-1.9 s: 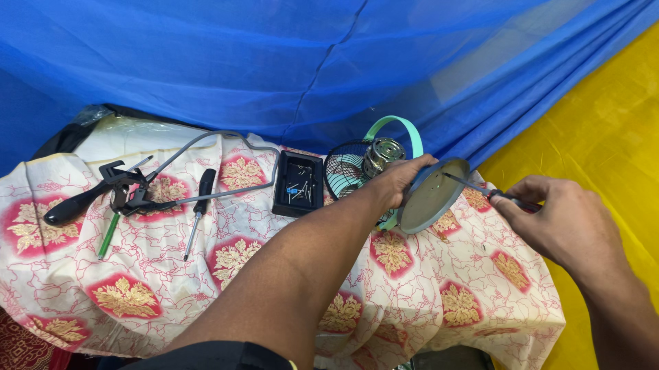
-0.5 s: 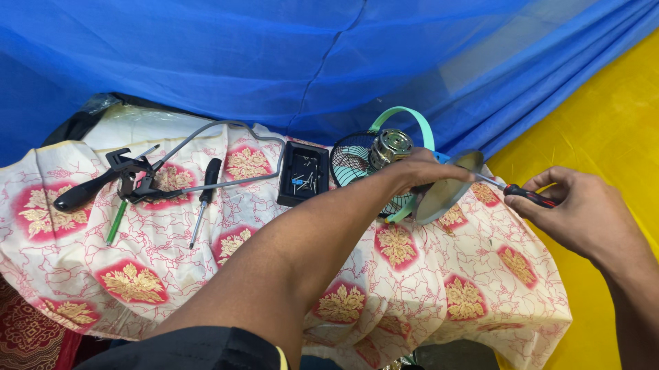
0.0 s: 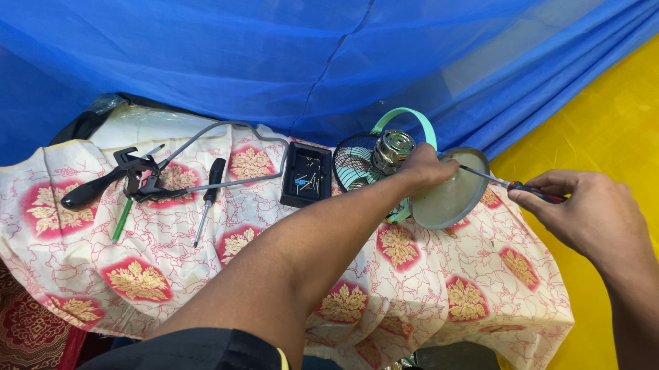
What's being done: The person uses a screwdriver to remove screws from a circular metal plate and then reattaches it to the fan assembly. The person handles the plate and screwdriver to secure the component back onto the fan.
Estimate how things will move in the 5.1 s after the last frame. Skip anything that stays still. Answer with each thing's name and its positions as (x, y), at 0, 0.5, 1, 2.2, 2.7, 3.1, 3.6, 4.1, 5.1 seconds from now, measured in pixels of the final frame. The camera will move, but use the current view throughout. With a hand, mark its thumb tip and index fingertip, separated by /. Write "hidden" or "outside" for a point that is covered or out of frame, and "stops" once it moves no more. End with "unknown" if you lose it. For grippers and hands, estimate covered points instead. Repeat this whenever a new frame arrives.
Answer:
red and black screwdriver: (513, 186) (512, 186) (512, 188) (505, 205) (503, 199) (507, 190) (505, 199) (496, 199) (502, 200)
blue plastic clothespin: (440, 155) hidden hidden hidden hidden (437, 156) (435, 157) (432, 162) (427, 163)
left hand: (458, 164)/(435, 163) (456, 164)/(430, 156) (456, 164)/(431, 155) (452, 166)/(428, 156) (453, 166)/(428, 156) (453, 168)/(428, 158) (452, 169)/(427, 157) (449, 173)/(423, 162) (443, 174)/(419, 161)
right hand: (514, 198)/(536, 192) (525, 200)/(539, 195) (523, 203)/(535, 195) (516, 202)/(498, 219) (512, 198)/(513, 206) (519, 205)/(530, 202) (507, 218)/(518, 204) (502, 199)/(512, 200) (510, 195)/(509, 210)

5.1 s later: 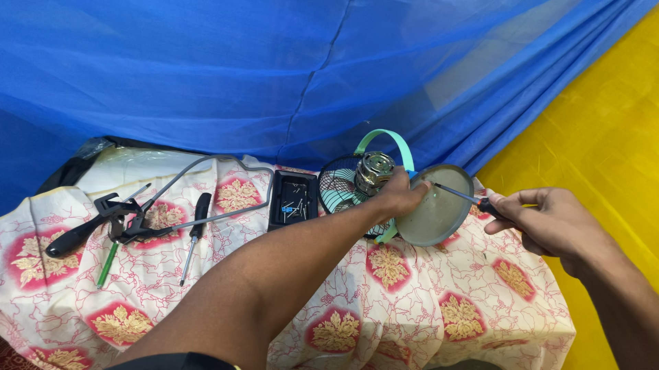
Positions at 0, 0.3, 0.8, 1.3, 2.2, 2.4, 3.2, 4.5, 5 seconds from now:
red and black screwdriver: (484, 205) (482, 201) (482, 202) (484, 204) (488, 195) (485, 191) stops
right hand: (490, 199)/(493, 214) (480, 218)/(489, 198) (500, 194)/(488, 207) (497, 223)/(490, 201) (492, 211)/(505, 184) (497, 199)/(512, 192) (497, 185)/(507, 178) (495, 188)/(508, 194) (484, 195)/(505, 204)

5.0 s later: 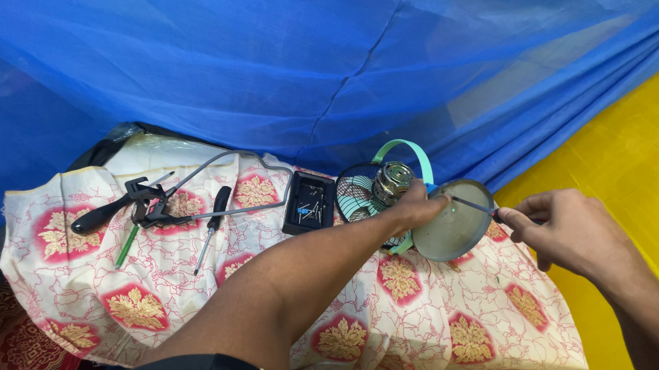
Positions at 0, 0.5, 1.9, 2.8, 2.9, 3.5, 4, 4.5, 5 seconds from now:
right hand: (499, 216)/(518, 228) (508, 233)/(519, 221) (501, 219)/(507, 223) (504, 220)/(516, 208) (498, 225)/(512, 201) (489, 224)/(508, 203) (499, 220)/(513, 206) (492, 231)/(505, 196) (509, 220)/(504, 196)

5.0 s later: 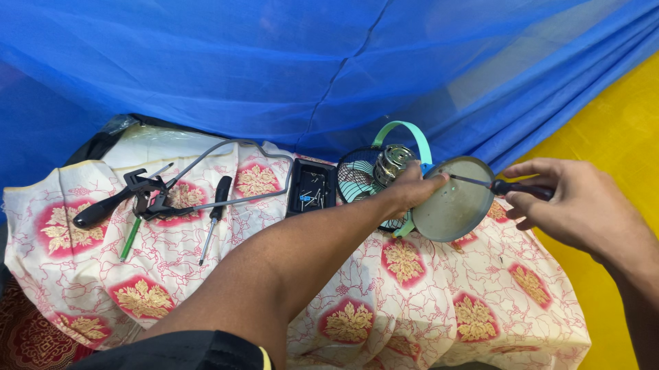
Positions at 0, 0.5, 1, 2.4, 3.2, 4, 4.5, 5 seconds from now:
red and black screwdriver: (498, 187) (498, 192) (502, 195) (530, 202) (492, 198) (490, 183) (478, 177) (472, 180)
round grey metal plate: (452, 199) (453, 200) (450, 203) (464, 191) (426, 186) (432, 183) (422, 176) (423, 181)
small fan assembly with mint-green blades and handle: (385, 174) (384, 174) (386, 177) (388, 171) (372, 165) (375, 163) stops
blue plastic clothespin: (427, 169) (428, 169) (426, 172) (431, 164) hidden hidden hidden (312, 233)
left hand: (447, 176)/(421, 167) (449, 177)/(426, 167) (453, 175)/(431, 170) (457, 164)/(449, 166) (418, 166)/(412, 152) (427, 164)/(420, 153) (353, 150)/(359, 161) (295, 178)/(294, 173)
right hand: (513, 203)/(509, 178) (502, 196)/(510, 191) (502, 211)/(508, 188) (542, 212)/(555, 220) (460, 190)/(468, 194) (458, 179)/(470, 189) (448, 174)/(459, 184) (447, 177)/(456, 191)

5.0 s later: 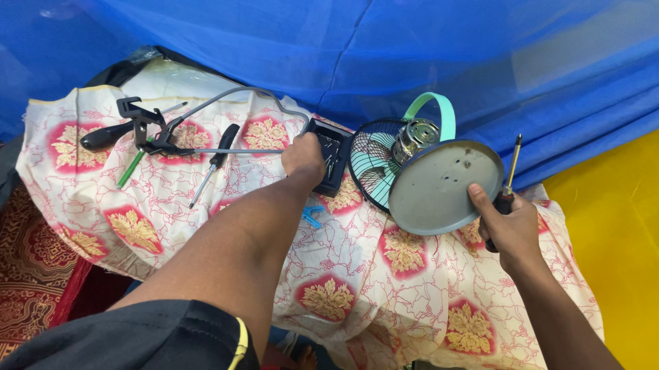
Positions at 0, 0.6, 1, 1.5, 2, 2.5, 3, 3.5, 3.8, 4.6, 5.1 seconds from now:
red and black screwdriver: (505, 198) (510, 202) (512, 206) (511, 199) (512, 198) (513, 207) (515, 207) (532, 203) (533, 187) (506, 186) (501, 180)
small fan assembly with mint-green blades and handle: (402, 154) (404, 155) (407, 156) (403, 154) (404, 154) (407, 158) (408, 157) (386, 153) (388, 153) (394, 150) (392, 151)
small dark screw: hidden hidden hidden hidden hidden hidden hidden hidden (485, 155) (463, 169) (462, 169)
left hand: (312, 153)/(312, 148) (320, 140)/(324, 136) (319, 150)/(322, 146) (309, 157)/(308, 150) (313, 164)/(317, 146) (317, 160)/(320, 149) (397, 104)/(395, 96) (476, 150)/(484, 143) (476, 158)/(500, 135) (456, 162)/(463, 141) (455, 158)/(461, 144)
right hand: (475, 189)/(482, 206) (479, 194)/(486, 215) (481, 195)/(490, 215) (480, 190)/(491, 208) (479, 188)/(491, 205) (481, 196)/(489, 215) (481, 195)/(491, 212) (494, 190)/(516, 191) (491, 173)/(495, 160) (466, 178)/(469, 172) (466, 176)/(473, 173)

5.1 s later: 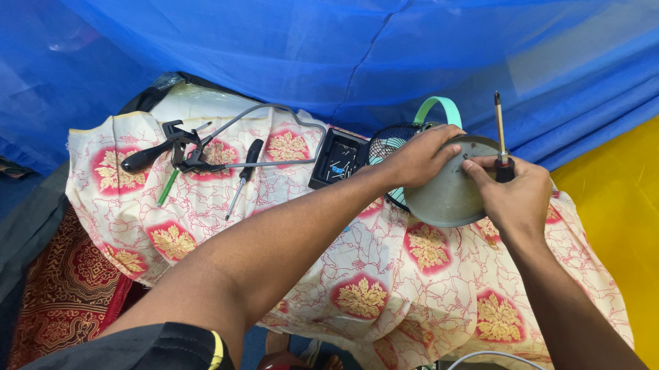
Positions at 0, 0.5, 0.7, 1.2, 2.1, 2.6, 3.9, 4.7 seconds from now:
red and black screwdriver: (504, 164) (501, 158) (496, 161) (497, 163) (499, 167) (487, 163) (481, 171) (483, 177)
left hand: (457, 148)/(462, 135) (461, 149)/(469, 137) (462, 149)/(470, 136) (463, 148)/(471, 137) (464, 149)/(473, 139) (464, 150)/(471, 140) (464, 152)/(475, 149) (466, 153)/(477, 147)

